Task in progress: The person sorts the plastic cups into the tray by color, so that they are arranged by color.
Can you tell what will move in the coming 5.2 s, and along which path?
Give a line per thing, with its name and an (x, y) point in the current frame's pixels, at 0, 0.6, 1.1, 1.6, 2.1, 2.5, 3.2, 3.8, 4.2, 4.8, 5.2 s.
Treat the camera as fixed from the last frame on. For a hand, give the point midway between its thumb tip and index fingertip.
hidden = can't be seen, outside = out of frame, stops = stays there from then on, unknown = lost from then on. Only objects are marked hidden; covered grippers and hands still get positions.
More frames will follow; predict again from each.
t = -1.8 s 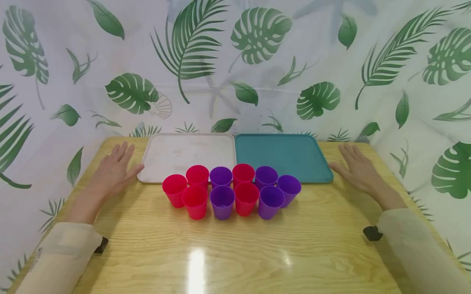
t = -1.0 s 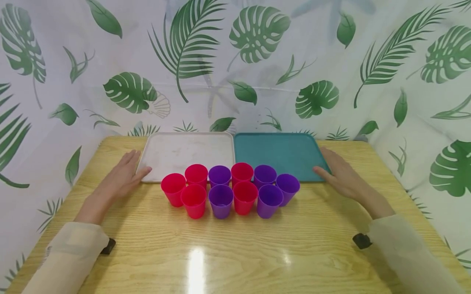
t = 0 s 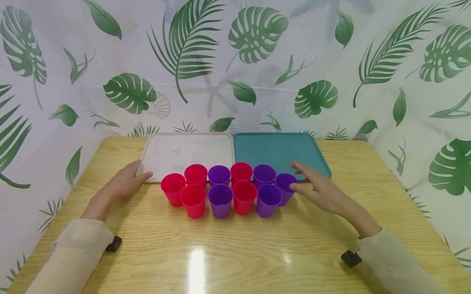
purple plastic cup: (286, 188) (286, 188) (286, 187) (287, 188) (297, 183) (306, 167) (311, 141) (308, 135) (306, 128) (307, 131) (305, 135)
right hand: (295, 170) (289, 179) (288, 179) (288, 180) (299, 172) (308, 158) (315, 133) (314, 127) (309, 122) (311, 125) (310, 128)

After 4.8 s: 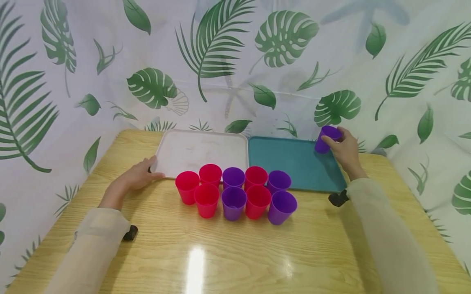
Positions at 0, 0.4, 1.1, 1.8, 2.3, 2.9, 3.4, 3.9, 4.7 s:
right hand: (330, 133) (328, 136) (340, 127) (318, 149) (308, 175) (295, 196) (291, 197) (287, 198) (287, 200)

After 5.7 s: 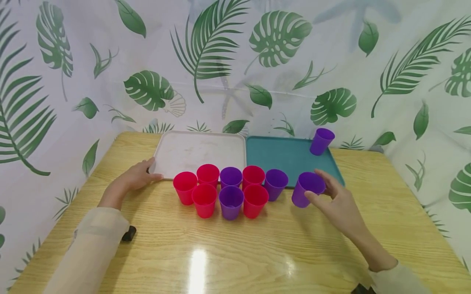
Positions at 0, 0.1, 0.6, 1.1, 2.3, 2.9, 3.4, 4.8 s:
purple plastic cup: (308, 189) (310, 184) (317, 162) (316, 142) (300, 136) (296, 139) stops
right hand: (311, 178) (313, 174) (320, 152) (319, 133) (305, 129) (301, 132) (300, 135) (299, 137)

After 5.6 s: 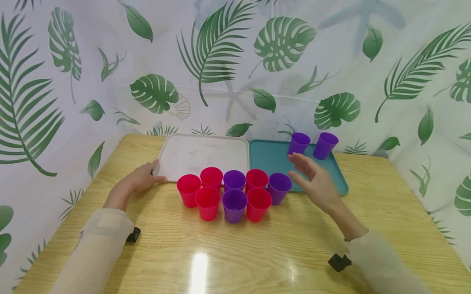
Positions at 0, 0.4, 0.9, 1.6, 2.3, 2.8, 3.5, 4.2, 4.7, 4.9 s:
purple plastic cup: (279, 188) (279, 188) (279, 188) (279, 188) (281, 187) (290, 169) (295, 141) (283, 131) (276, 133) (272, 136)
right hand: (292, 162) (288, 170) (286, 176) (282, 179) (285, 176) (294, 160) (298, 132) (288, 122) (280, 127) (277, 129)

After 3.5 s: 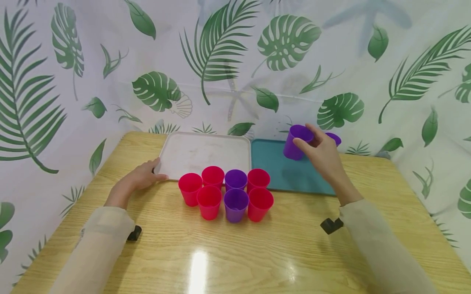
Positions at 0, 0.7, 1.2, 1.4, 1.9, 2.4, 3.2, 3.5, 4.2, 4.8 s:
purple plastic cup: (297, 141) (286, 130) (278, 133) (275, 136) (269, 140) stops
right hand: (301, 132) (291, 122) (283, 126) (279, 129) (275, 133) (274, 133) (276, 131) (266, 143) (251, 165) (246, 172)

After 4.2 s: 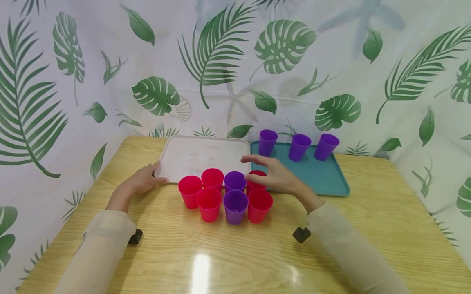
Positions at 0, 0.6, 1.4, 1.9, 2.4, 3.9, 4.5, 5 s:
purple plastic cup: (235, 181) (235, 181) (234, 182) (234, 182) (235, 180) (268, 141) (273, 152) (268, 156)
right hand: (250, 167) (246, 174) (243, 177) (240, 179) (241, 174) (273, 134) (276, 144) (273, 149)

